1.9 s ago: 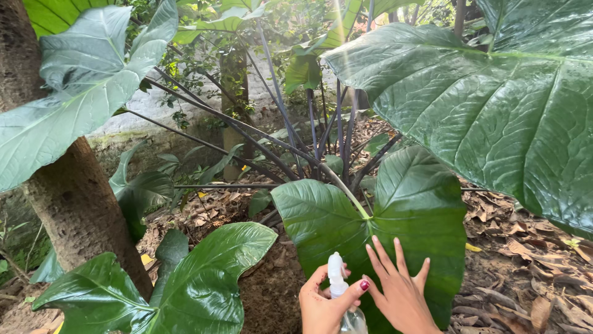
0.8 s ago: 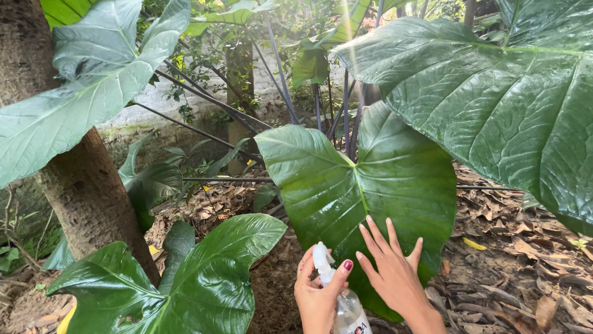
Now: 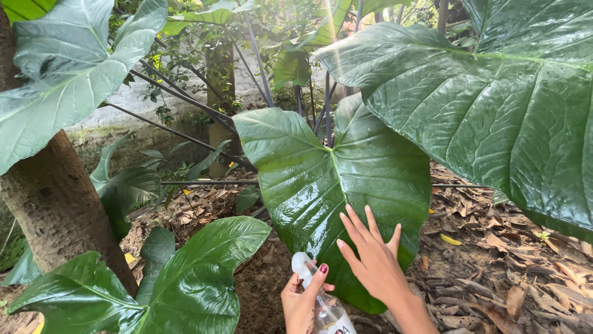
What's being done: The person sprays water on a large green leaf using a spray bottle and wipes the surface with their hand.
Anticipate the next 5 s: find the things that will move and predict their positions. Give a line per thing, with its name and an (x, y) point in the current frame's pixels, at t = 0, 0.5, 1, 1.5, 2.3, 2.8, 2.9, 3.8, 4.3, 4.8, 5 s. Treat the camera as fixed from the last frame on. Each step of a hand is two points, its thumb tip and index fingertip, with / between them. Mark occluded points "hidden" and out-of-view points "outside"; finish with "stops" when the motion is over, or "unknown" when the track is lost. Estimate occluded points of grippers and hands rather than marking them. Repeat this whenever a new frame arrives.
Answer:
clear spray bottle: (326, 309) (327, 309) (322, 309) (330, 311) (382, 295) (381, 302) (383, 303) (418, 305) (426, 308) (451, 297) (458, 286)
large heart-shaped green leaf: (342, 187) (329, 182) (329, 182) (329, 182) (343, 205) (351, 212) (354, 214) (338, 218) (338, 231) (339, 225) (343, 223)
left hand: (323, 267)/(317, 262) (320, 266)/(311, 254) (323, 264)/(311, 252) (319, 266)/(313, 251) (338, 300)/(306, 255) (359, 316)/(331, 266) (363, 320)/(336, 268) (316, 287)/(269, 264) (316, 259)/(272, 254) (304, 265)/(293, 262) (303, 269)/(291, 269)
right hand: (340, 244)/(341, 210) (334, 292)/(319, 257) (311, 328)/(310, 257) (324, 329)/(319, 255) (369, 261)/(366, 251) (355, 267)/(381, 247) (358, 268)/(385, 248) (389, 277)/(400, 272) (399, 303)/(407, 288) (420, 273)/(430, 265) (434, 251)/(450, 236)

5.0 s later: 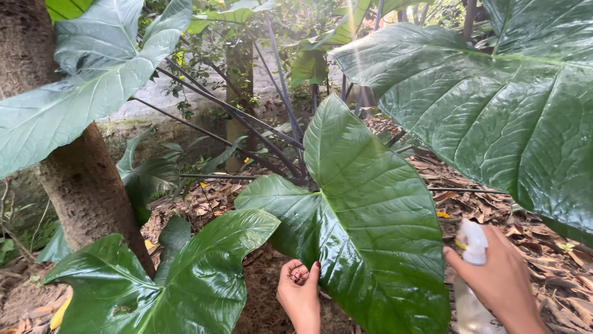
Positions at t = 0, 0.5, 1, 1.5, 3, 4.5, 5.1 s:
clear spray bottle: (473, 289) (452, 301) (389, 288) (385, 268) (354, 317) (353, 320) (362, 310)
large heart-shaped green leaf: (357, 221) (353, 227) (366, 234) (371, 235) (354, 223) (364, 227) (363, 225)
left hand: (316, 264)/(303, 264) (322, 281)/(284, 250) (335, 296)/(314, 243) (334, 272)/(284, 242) (306, 267)/(292, 251) (319, 272)/(288, 244) (319, 273)/(289, 244)
right hand: (450, 253)/(467, 239) (414, 258)/(421, 243) (357, 253)/(355, 216) (358, 238)/(362, 229) (329, 301)/(334, 292) (330, 303)/(335, 299) (345, 283)/(349, 277)

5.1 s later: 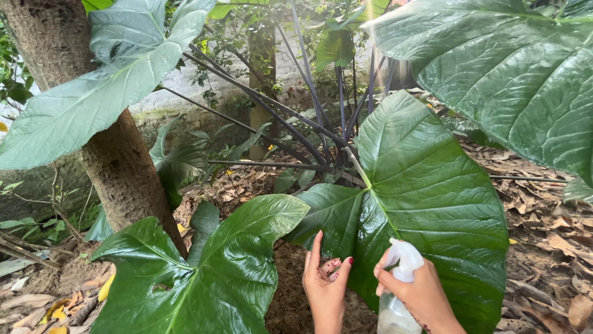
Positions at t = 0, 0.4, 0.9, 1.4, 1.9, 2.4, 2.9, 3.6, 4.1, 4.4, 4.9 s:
clear spray bottle: (398, 302) (409, 294) (411, 291) (406, 292) (395, 299) (388, 304) (390, 309) (389, 308) (386, 312) (385, 312) (395, 303)
left hand: (352, 262)/(320, 232) (354, 266)/(323, 234) (355, 267)/(324, 234) (355, 267)/(325, 234) (357, 267)/(325, 232) (365, 268)/(318, 229) (337, 255)/(319, 234) (357, 257)/(301, 226) (360, 259)/(288, 236) (362, 261)/(291, 233) (364, 264)/(296, 231)
right hand: (380, 273)/(384, 267) (395, 259)/(399, 259) (399, 253)/(404, 254) (388, 260)/(393, 261) (374, 272)/(379, 273) (364, 279)/(369, 275) (365, 283)/(372, 287) (365, 286)/(367, 283) (362, 291)/(366, 291) (361, 291)/(366, 288) (374, 268)/(379, 271)

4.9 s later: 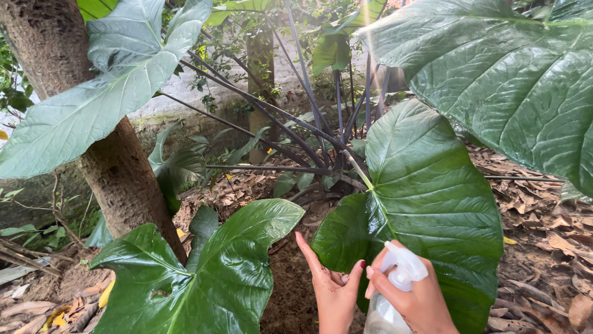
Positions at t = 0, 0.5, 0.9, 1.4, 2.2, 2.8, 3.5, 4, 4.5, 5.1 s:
clear spray bottle: (392, 304) (398, 295) (407, 294) (392, 305) (392, 303) (463, 277) (465, 281) (465, 277) (473, 271) (429, 287)
large heart-shaped green leaf: (406, 213) (406, 213) (405, 212) (404, 212) (400, 213) (387, 210) (380, 197) (374, 200) (363, 195) (364, 199)
left hand: (361, 265)/(293, 234) (360, 265)/(290, 233) (357, 265)/(288, 234) (356, 265)/(287, 234) (354, 263)/(287, 233) (341, 255)/(273, 240) (351, 248)/(299, 238) (374, 262)/(331, 242) (356, 257)/(340, 248) (351, 259)/(337, 250)
right hand: (370, 270)/(376, 272) (386, 257)/(388, 258) (391, 257)/(394, 258) (370, 279)/(373, 282) (370, 281)/(371, 277) (451, 233)/(478, 216) (451, 251)/(454, 247) (449, 250)/(452, 249) (455, 238)/(465, 232) (406, 259)/(415, 261)

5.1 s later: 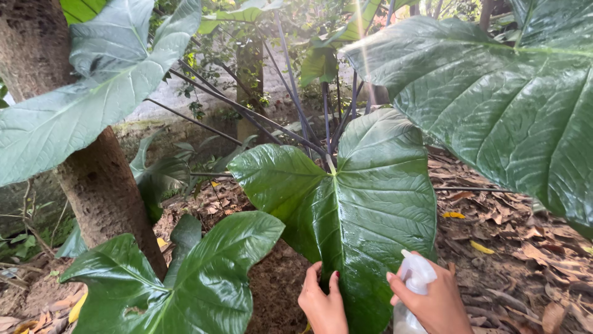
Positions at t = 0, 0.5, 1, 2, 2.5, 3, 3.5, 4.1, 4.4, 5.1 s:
clear spray bottle: (410, 303) (408, 318) (412, 315) (413, 303) (416, 302) (417, 302) (434, 302) (433, 317) (425, 319) (417, 327)
large heart-shaped green leaf: (347, 212) (346, 216) (346, 217) (344, 217) (344, 217) (343, 218) (339, 215) (332, 216) stops
left hand: (333, 273)/(320, 263) (333, 276)/(319, 267) (332, 278)/(318, 268) (330, 277)/(317, 267) (330, 278)/(316, 266) (329, 277)/(316, 267) (322, 275)/(310, 265) (314, 274)/(301, 265) stops
right hand: (388, 274)/(397, 276) (382, 281)/(392, 280) (392, 277)/(400, 272) (402, 264)/(406, 271) (407, 263)/(411, 269) (402, 264)/(410, 269) (421, 264)/(426, 270) (413, 278)/(420, 285) (403, 284)/(412, 293) (396, 306)/(402, 307)

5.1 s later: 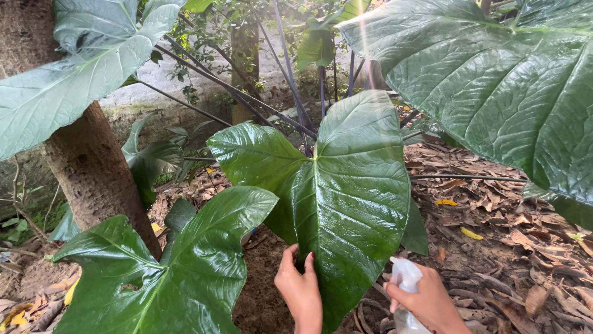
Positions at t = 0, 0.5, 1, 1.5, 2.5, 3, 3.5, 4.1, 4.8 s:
clear spray bottle: (406, 304) (402, 316) (406, 322) (405, 324) (408, 292) (406, 281) (404, 281) (419, 276) (411, 285)
large heart-shaped green leaf: (326, 197) (325, 198) (325, 199) (324, 198) (329, 201) (334, 213) (335, 220) (332, 219) (326, 214)
left hand: (309, 255)/(296, 246) (308, 255)/(296, 247) (308, 256)/(295, 248) (309, 256)/(295, 247) (316, 260)/(305, 255) (322, 282)/(314, 277) (322, 289)/(316, 282) (316, 287)/(309, 280) (313, 280)/(305, 273)
right hand: (386, 285)/(392, 286) (380, 300)/(389, 301) (384, 303)/(393, 304) (382, 313)/(390, 311) (395, 259)/(408, 258) (396, 252)/(411, 252) (396, 248)/(412, 251) (410, 242)/(427, 247) (398, 254)/(413, 256)

